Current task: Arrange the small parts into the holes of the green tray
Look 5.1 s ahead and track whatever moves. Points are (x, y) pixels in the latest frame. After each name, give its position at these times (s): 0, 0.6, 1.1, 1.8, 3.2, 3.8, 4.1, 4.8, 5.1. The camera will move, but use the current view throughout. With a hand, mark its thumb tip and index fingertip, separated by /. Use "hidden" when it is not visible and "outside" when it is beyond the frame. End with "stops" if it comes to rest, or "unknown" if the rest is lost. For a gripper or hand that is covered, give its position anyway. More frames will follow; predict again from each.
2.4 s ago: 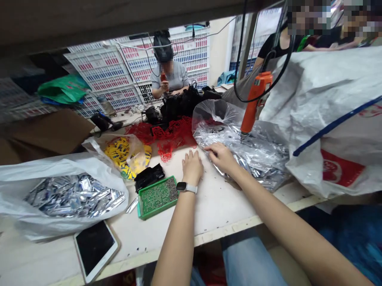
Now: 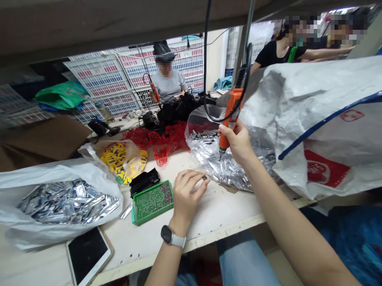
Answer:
small dark screws: (205, 178) (198, 190) (198, 194) (223, 189) hidden hidden hidden hidden hidden
left hand: (207, 178)/(206, 176) (198, 190)/(196, 188) (198, 193)/(196, 195) (167, 194)/(179, 190) (179, 210)/(185, 209) (178, 209)/(184, 208) stops
right hand: (219, 123)/(223, 120) (202, 189)/(202, 186) (202, 198)/(200, 195) (225, 191)/(223, 191) (196, 158)/(197, 157) (194, 167)/(194, 167) (200, 184)/(199, 183) (189, 169)/(191, 166) (181, 165)/(184, 162)

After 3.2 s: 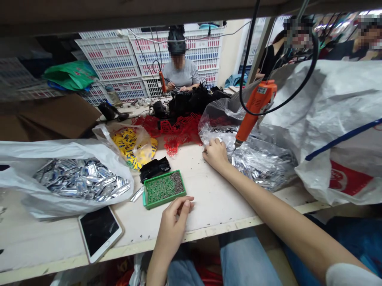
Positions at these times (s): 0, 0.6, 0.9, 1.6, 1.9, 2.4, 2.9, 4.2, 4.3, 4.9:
left hand: (189, 200)/(193, 200) (188, 199)/(192, 199) (188, 199)/(193, 199) (187, 198)/(192, 199) (186, 198)/(191, 198) (186, 196)/(193, 198) (185, 196)/(188, 196) (172, 179)/(174, 176) stops
right hand: (205, 152)/(206, 152) (202, 161)/(202, 161) (207, 178)/(206, 177) (197, 162)/(199, 160) (189, 158)/(192, 155) (184, 151)/(187, 148) (183, 160)/(184, 159) (175, 179)/(173, 178) stops

